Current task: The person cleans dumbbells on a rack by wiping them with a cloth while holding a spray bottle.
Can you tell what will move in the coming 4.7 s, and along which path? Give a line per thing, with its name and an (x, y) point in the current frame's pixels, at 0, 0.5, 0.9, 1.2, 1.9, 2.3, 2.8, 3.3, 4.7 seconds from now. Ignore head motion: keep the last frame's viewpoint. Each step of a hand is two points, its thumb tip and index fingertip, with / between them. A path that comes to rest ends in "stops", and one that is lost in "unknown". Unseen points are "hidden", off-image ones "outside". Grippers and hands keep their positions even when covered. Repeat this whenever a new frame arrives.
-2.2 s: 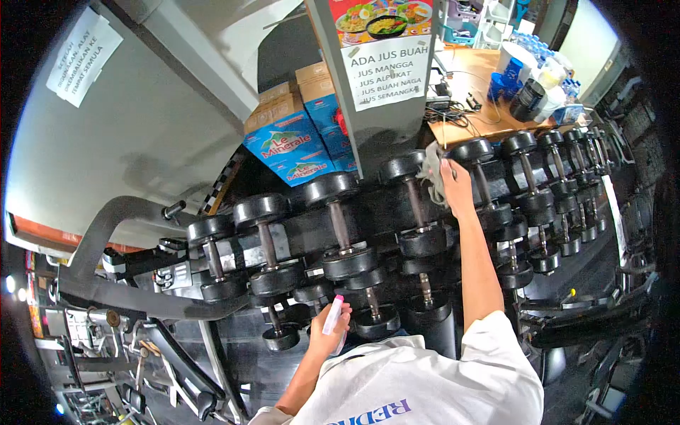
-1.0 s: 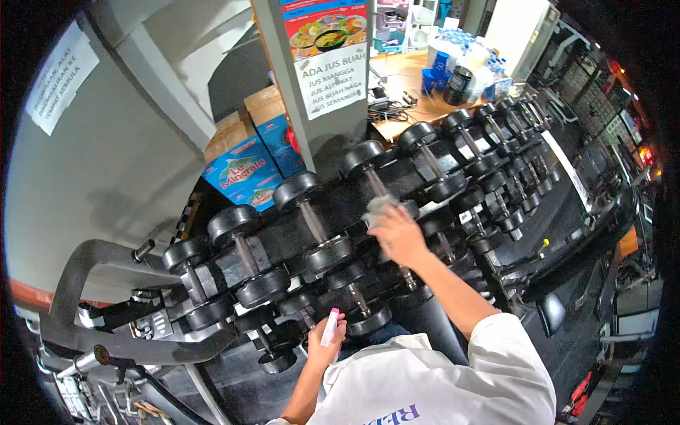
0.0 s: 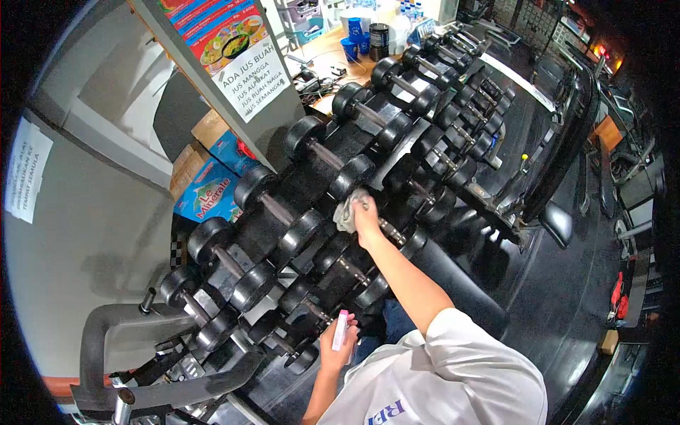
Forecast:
grey cleaning cloth: (348, 211) (354, 206) (359, 199) (349, 246) (371, 266) (353, 309) (370, 394) (366, 394) (422, 382)
pink and white spray bottle: (341, 335) (325, 350) (332, 326) (335, 316) (353, 298) (352, 337) (351, 411) (338, 417) (417, 423)
left hand: (354, 325)/(350, 315) (329, 335)/(327, 329) (341, 310)/(337, 306) (344, 300)/(338, 295) (366, 282)/(358, 282) (366, 326)/(350, 309) (357, 403)/(353, 394) (342, 410)/(339, 403) (426, 422)/(421, 410)
right hand: (355, 195)/(357, 191) (354, 192)/(350, 190) (360, 184)/(359, 185) (347, 236)/(344, 231) (371, 258)/(364, 255) (376, 320)/(348, 298) (380, 391)/(363, 381) (398, 387)/(396, 373) (381, 394)/(374, 394)

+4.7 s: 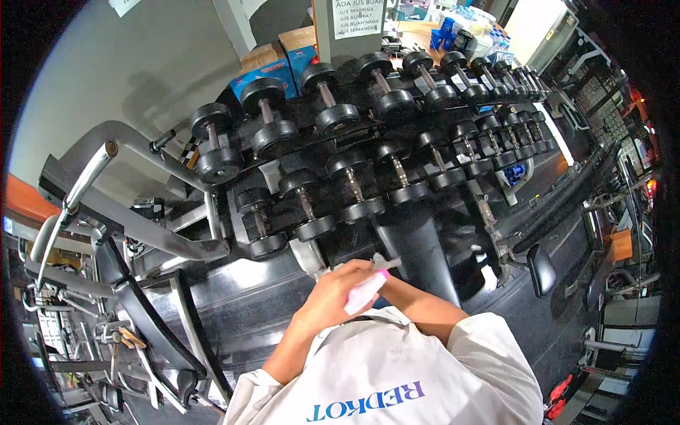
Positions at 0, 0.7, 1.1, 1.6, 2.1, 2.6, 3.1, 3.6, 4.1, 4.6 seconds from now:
grey cleaning cloth: (382, 265) (387, 245) (416, 248) (433, 229) (438, 218) (424, 238) (414, 247) (421, 254) (413, 186) (408, 190)
pink and white spray bottle: (364, 292) (323, 265) (355, 244) (382, 240) (383, 226) (386, 169) (390, 176) (402, 210) (396, 204) (393, 209)
left hand: (374, 295)/(375, 277) (322, 246)/(329, 237) (348, 214)/(354, 220) (378, 219)/(384, 224) (389, 216)/(387, 214) (395, 162)/(391, 162) (400, 171)/(393, 172) (412, 211)/(405, 211) (404, 200)/(394, 191) (401, 204)/(393, 201)
right hand: (333, 275)/(324, 279) (376, 236)/(373, 224) (400, 228)/(395, 217) (409, 216)/(409, 199) (425, 199)/(427, 192) (411, 220)/(411, 214) (402, 238)/(396, 225) (404, 238)/(405, 234) (409, 194)/(410, 181) (413, 186)/(412, 182)

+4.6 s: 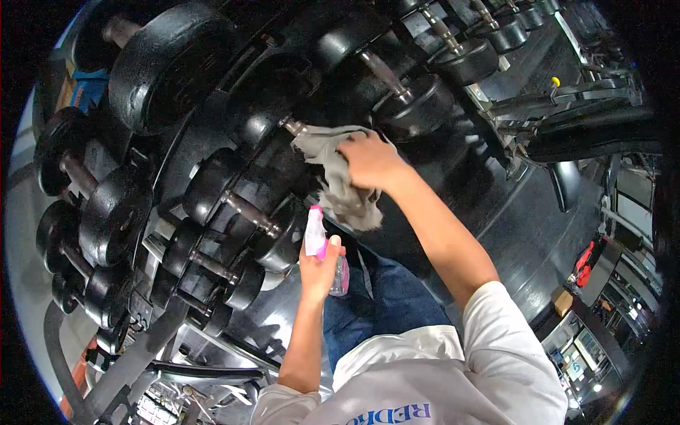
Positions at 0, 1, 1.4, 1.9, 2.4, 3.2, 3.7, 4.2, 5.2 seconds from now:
grey cleaning cloth: (340, 173) (292, 158) (255, 133) (224, 125) (242, 102) (294, 124) (285, 132) (317, 151) (312, 164)
pink and white spray bottle: (324, 249) (315, 254) (312, 256) (315, 260) (304, 270) (324, 260) (331, 254) (327, 260) (319, 265)
left hand: (334, 235)/(319, 220) (332, 251)/(321, 234) (329, 254)/(314, 232) (331, 259)/(318, 238) (320, 269)/(309, 248) (342, 262)/(329, 238) (348, 254)/(338, 231) (340, 250)/(331, 230) (334, 260)/(325, 239)
right hand: (347, 164)/(343, 148) (318, 94)/(307, 94) (246, 131)/(233, 100) (231, 144)/(235, 135) (224, 70)/(226, 63) (290, 149)/(274, 133) (283, 158)/(280, 141) (328, 126)/(336, 118) (320, 188)/(315, 163)

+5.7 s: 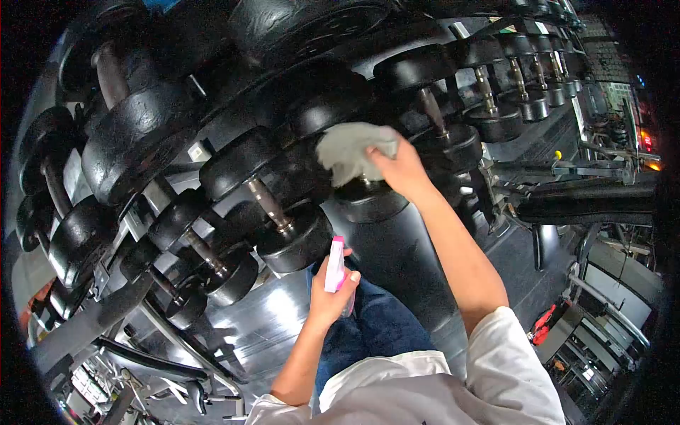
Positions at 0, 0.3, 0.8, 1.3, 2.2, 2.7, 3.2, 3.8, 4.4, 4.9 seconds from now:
grey cleaning cloth: (355, 151) (347, 147) (400, 330) (351, 423) outside outside outside (523, 395) (562, 347) (570, 290)
pink and white spray bottle: (339, 272) (342, 269) (338, 348) (319, 413) outside outside outside (532, 395) (575, 363) (580, 354)
left hand: (357, 271)/(345, 249) (362, 267)/(346, 245) (356, 345)/(342, 314) (340, 417)/(328, 402) outside outside outside (527, 403)/(537, 391) (570, 370)/(576, 360) (578, 361)/(580, 350)
right hand: (363, 147)/(365, 134) (360, 161)/(358, 144) (407, 336)/(397, 311) outside/(339, 415) outside outside outside (512, 398)/(517, 390) (552, 339)/(545, 337) (566, 289)/(570, 280)

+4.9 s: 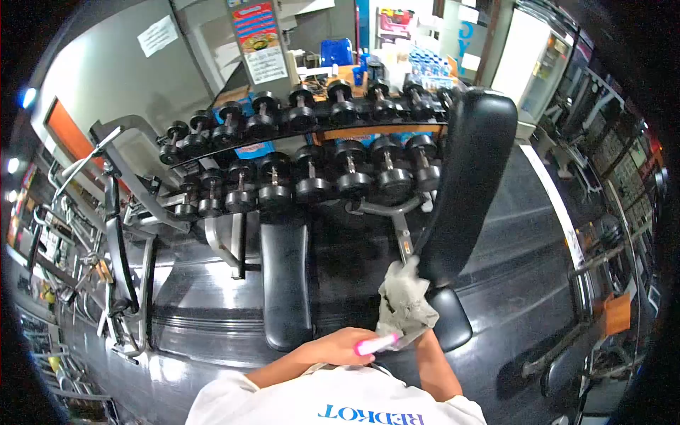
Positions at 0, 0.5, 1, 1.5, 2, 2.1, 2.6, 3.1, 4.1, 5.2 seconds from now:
grey cleaning cloth: (405, 305) (388, 264) (343, 176) (342, 125) (344, 119) (340, 109) (337, 109) (326, 101) (302, 103) (314, 86)
pink and white spray bottle: (375, 345) (326, 239) (293, 182) (286, 136) (292, 105) (290, 101) (286, 101) (287, 120) (293, 117) (294, 118)
left hand: (372, 358)/(381, 344) (334, 243)/(340, 235) (302, 172)/(304, 176) (294, 130)/(288, 128) (300, 99)/(297, 103) (296, 94)/(294, 98) (292, 95)/(290, 99) (294, 117)/(290, 119) (295, 118)/(290, 113) (295, 121)/(292, 112)
right hand: (389, 292)/(393, 282) (370, 256)/(376, 241) (335, 184)/(327, 163) (335, 127)/(325, 115) (337, 121)/(331, 113) (332, 117)/(320, 107) (331, 116)/(323, 108) (322, 107)/(311, 98) (299, 88)/(291, 89) (311, 75)/(311, 78)

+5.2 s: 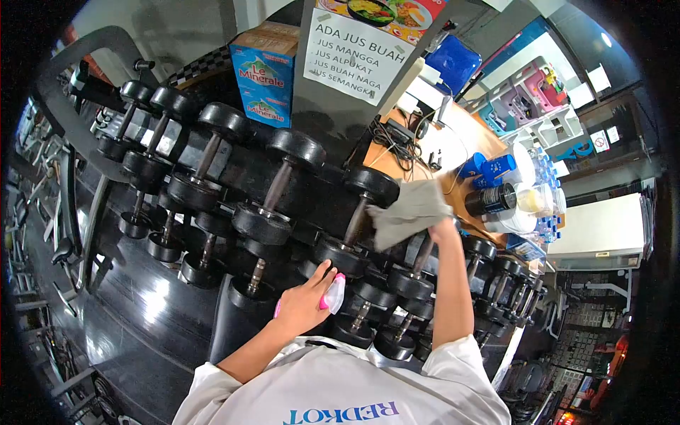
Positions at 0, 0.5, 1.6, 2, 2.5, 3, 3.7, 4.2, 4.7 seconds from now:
grey cleaning cloth: (409, 212) (350, 179) (363, 207) (353, 228) (346, 231) (355, 215) (360, 261) (320, 237) (301, 260)
pink and white spray bottle: (327, 295) (328, 296) (325, 297) (328, 298) (321, 300) (320, 300) (320, 300) (286, 308) (273, 299)
left hand: (325, 305)/(333, 269) (324, 308)/(333, 268) (325, 306)/(332, 268) (330, 309)/(335, 271) (325, 310)/(332, 270) (322, 311)/(334, 272) (319, 309)/(330, 273) (287, 315)/(292, 286) (283, 306)/(280, 275)
right hand: (422, 186)/(418, 179) (360, 170)/(363, 166) (350, 219)/(352, 207) (354, 249)/(349, 242) (348, 233)/(347, 224) (344, 228)/(340, 221) (349, 287)/(346, 271) (311, 263)/(310, 252) (306, 282)/(305, 279)

